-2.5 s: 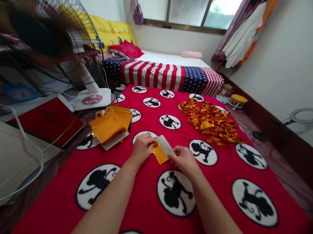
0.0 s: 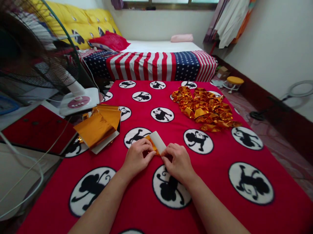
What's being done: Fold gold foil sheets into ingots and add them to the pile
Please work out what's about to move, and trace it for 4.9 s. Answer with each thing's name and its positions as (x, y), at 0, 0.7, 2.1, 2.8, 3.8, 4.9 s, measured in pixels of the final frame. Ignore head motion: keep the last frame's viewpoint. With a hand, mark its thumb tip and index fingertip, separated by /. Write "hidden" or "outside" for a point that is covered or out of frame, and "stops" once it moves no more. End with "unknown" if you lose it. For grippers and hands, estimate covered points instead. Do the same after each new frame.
right hand: (163, 156)/(163, 158) (161, 155)/(163, 158) (161, 155)/(163, 158) (163, 154)/(164, 153) (161, 155)/(159, 155) (159, 144)/(163, 141)

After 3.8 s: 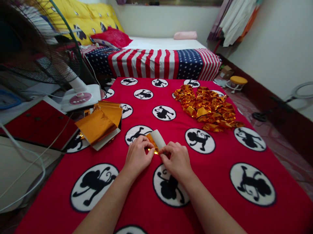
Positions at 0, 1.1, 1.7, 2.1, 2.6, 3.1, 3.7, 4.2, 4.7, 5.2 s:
gold foil sheet with white backing: (156, 141) (156, 142) (160, 144) stops
left hand: (152, 148)/(153, 149) (151, 149)/(153, 149) (155, 152)/(158, 152) (157, 153)/(160, 153) (156, 149)/(159, 149) (156, 148)/(157, 150) (156, 148)/(157, 150) (156, 148)/(157, 150) stops
right hand: (162, 153)/(160, 154) (161, 142)/(165, 140) (167, 146)/(168, 141) (168, 141)/(167, 141) (163, 145)/(164, 144) (164, 149)/(165, 145) (168, 151)/(159, 150) (164, 159)/(156, 156) (164, 161)/(157, 156) (164, 164)/(157, 156)

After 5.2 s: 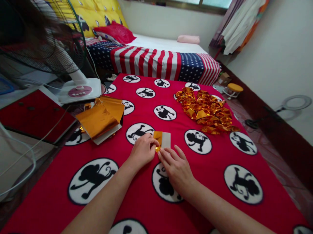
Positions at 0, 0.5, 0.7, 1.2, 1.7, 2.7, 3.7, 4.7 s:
gold foil sheet with white backing: (161, 142) (162, 142) (163, 142) (159, 132) stops
left hand: (154, 145)/(159, 147) (156, 146)/(153, 140) (157, 146)/(152, 146) (153, 134)/(152, 130) (156, 142)/(155, 142) stops
right hand: (163, 162)/(157, 154) (164, 164)/(157, 153) (165, 164)/(158, 153) (159, 152)/(152, 140) (165, 149)/(161, 142) (164, 147)/(162, 149) (161, 138)/(160, 140) (159, 138)/(161, 138)

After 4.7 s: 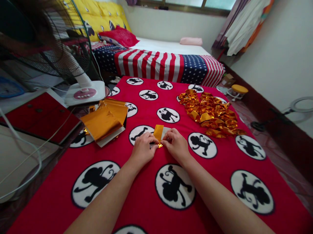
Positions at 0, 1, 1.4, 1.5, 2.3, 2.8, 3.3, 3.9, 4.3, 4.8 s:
right hand: (162, 141)/(165, 141) (164, 141)/(164, 142) (164, 140)/(164, 141) (164, 140)/(164, 141) (163, 140)/(164, 142) (163, 139)/(165, 141) (167, 141)/(167, 139) (170, 140)/(167, 140) (168, 141)/(165, 140) (160, 143)/(164, 144)

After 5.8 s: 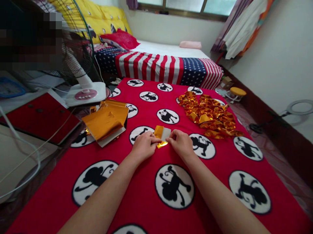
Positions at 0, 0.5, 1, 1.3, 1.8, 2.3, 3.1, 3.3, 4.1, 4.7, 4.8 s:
gold foil sheet with white backing: (162, 136) (162, 135) (161, 135) (165, 138) (167, 146) (162, 151) (160, 142) (163, 144) (162, 139) (160, 140) (159, 140)
left hand: (156, 142)/(162, 141) (161, 144)/(162, 141) (161, 146)/(162, 142) (156, 143)/(162, 144) (160, 139)/(156, 142) (158, 141)/(157, 140) (165, 131)/(170, 129) (165, 139)/(167, 140) (160, 148)/(162, 149) (159, 149)/(160, 152) (158, 149)/(159, 152)
right hand: (167, 139)/(170, 140) (174, 136)/(175, 137) (161, 127)/(162, 125) (170, 132)/(168, 128) (175, 148)/(174, 144) (172, 153)/(172, 157) (165, 156)/(162, 148) (167, 156)/(162, 148) (169, 148)/(165, 147) (163, 145)/(162, 145) (163, 144)/(162, 145)

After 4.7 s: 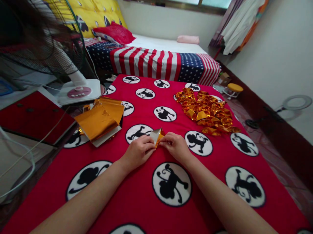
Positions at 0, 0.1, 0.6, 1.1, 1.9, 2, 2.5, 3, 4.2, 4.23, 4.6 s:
left hand: (155, 148)/(157, 151) (155, 148)/(156, 151) (154, 146)/(155, 149) (154, 146)/(154, 150) (155, 144)/(154, 146) (155, 144)/(155, 145) (156, 145)/(158, 143) (157, 146)/(159, 144) (147, 137)/(154, 138) (147, 136)/(154, 136) (152, 132)/(154, 123)

